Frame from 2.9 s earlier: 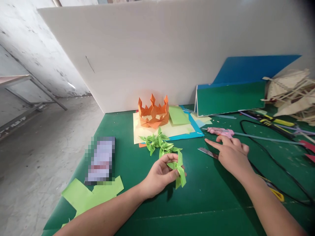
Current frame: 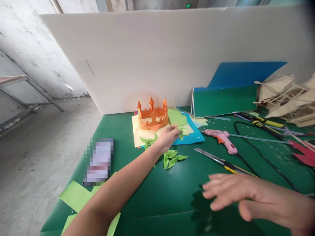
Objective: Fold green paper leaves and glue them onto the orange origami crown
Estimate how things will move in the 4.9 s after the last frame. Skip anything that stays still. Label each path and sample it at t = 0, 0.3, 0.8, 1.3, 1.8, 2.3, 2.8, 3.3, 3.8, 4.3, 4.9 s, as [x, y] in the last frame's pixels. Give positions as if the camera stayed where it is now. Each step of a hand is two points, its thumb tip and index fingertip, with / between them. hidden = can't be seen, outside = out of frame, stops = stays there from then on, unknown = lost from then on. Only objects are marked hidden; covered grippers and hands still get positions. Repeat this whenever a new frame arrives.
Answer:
green folded paper leaf cluster: [180, 132] [179, 147] [174, 168] [173, 169] [175, 171] [175, 175] [178, 168] [177, 169] [177, 170] [180, 174] [181, 178]
left hand: [183, 130]/[180, 127] [183, 149]/[178, 139] [178, 172]/[175, 163] [176, 172]/[176, 167] [178, 179]/[176, 166] [178, 183]/[181, 169] [177, 173]/[179, 166] [178, 174]/[181, 170] [178, 174]/[178, 170] [181, 174]/[179, 171] [182, 173]/[182, 174]

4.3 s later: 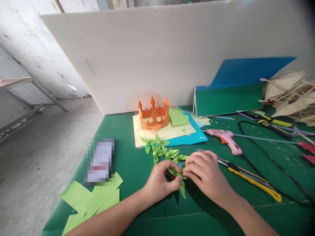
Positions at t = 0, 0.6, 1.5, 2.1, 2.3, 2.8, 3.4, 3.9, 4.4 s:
green folded paper leaf cluster: [180, 177] [181, 181] [182, 184] [182, 169] [179, 166] [179, 166] [179, 167] [180, 167] [179, 170]
left hand: [181, 177]/[179, 173] [183, 176]/[182, 177] [180, 178]/[180, 180] [176, 170]/[177, 172] [177, 166]/[174, 168] [181, 169]/[176, 166] [179, 169]/[175, 168] [180, 169]/[175, 165] [182, 175]/[170, 174]
right hand: [186, 169]/[187, 174] [185, 172]/[187, 178] [187, 174]/[186, 180] [183, 189]/[185, 164] [182, 184]/[182, 162] [184, 175]/[183, 168] [182, 184]/[183, 163] [184, 177]/[184, 152] [183, 178]/[183, 153]

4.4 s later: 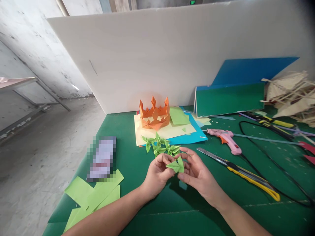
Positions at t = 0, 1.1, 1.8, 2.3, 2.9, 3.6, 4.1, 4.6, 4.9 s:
orange origami crown: [155, 115] [155, 115] [155, 115] [155, 115] [155, 115] [153, 117] [155, 124] [162, 133] [160, 132]
green folded paper leaf cluster: [177, 165] [178, 166] [174, 168] [161, 152] [185, 170] stops
green folded paper leaf cluster: [159, 142] [159, 142] [159, 142] [166, 145] [186, 155] stops
left hand: [179, 170]/[169, 169] [177, 164]/[171, 166] [170, 162]/[167, 165] [167, 150]/[165, 152] [151, 134]/[148, 132] [149, 139]/[141, 130] [157, 137]/[155, 132] [157, 142]/[158, 138] [154, 140]/[155, 136]
right hand: [180, 172]/[181, 149] [179, 171]/[176, 160] [182, 170]/[178, 154] [222, 149]/[219, 142] [239, 144]/[236, 137] [162, 128]/[162, 117] [163, 133]/[164, 133] [235, 144]/[238, 145] [229, 146]/[230, 147]

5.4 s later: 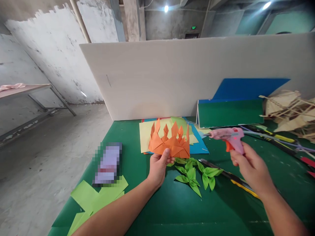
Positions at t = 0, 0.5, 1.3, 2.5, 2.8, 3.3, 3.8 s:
pink hot glue gun: [230, 137] [212, 149] [212, 150] [214, 151] [215, 150] [218, 149] [214, 152]
left hand: [169, 149]/[170, 153] [180, 157]/[179, 157] [183, 158]/[180, 156] [180, 157]/[178, 160] [180, 158]/[178, 160] [181, 160]/[178, 162] [179, 157]/[177, 160]
right hand: [232, 151]/[228, 149] [208, 158]/[218, 152] [210, 159]/[218, 155] [212, 159]/[219, 157] [215, 158]/[219, 155] [217, 156]/[223, 154] [208, 159]/[220, 158]

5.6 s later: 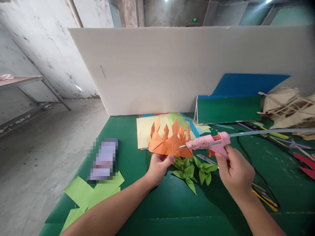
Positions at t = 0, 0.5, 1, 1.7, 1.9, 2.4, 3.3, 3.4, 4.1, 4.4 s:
pink hot glue gun: [213, 144] [231, 143] [215, 146] [214, 151] [214, 151] hidden hidden hidden hidden hidden
green folded paper leaf cluster: [187, 175] [187, 175] [187, 175] [187, 175] [186, 176] [170, 152] [164, 153] stops
left hand: [175, 154]/[173, 157] [172, 152]/[171, 155] [169, 150]/[167, 151] [171, 150]/[171, 147] [170, 151]/[169, 149] [169, 153]/[166, 145] [166, 156]/[166, 149] [168, 157]/[165, 149] [171, 155]/[169, 153] [171, 155]/[170, 151]
right hand: [216, 154]/[218, 148] [227, 152]/[231, 147] [218, 149]/[220, 152] [194, 170]/[190, 175] [192, 171]/[190, 177] [182, 143]/[176, 145] [178, 147]/[171, 149] [176, 148]/[170, 149] [174, 148]/[171, 151] [175, 148]/[173, 151]

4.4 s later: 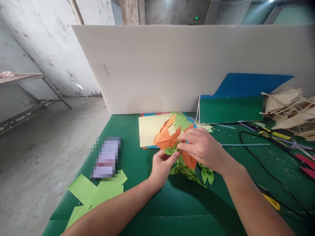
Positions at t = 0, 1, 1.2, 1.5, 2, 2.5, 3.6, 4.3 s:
orange origami crown: [174, 141] [177, 141] [177, 141] [177, 141] [177, 142] [178, 144] stops
green folded paper leaf cluster: [175, 151] [176, 150] [177, 150] [176, 149] [177, 150] [178, 150] [179, 151] [182, 147]
right hand: [183, 146]/[180, 149] [185, 145]/[181, 148] [186, 145]/[181, 147] [185, 144]/[182, 147] [186, 143]/[184, 147] [188, 144]/[184, 147] [188, 142]/[184, 145] [189, 140]/[186, 143]

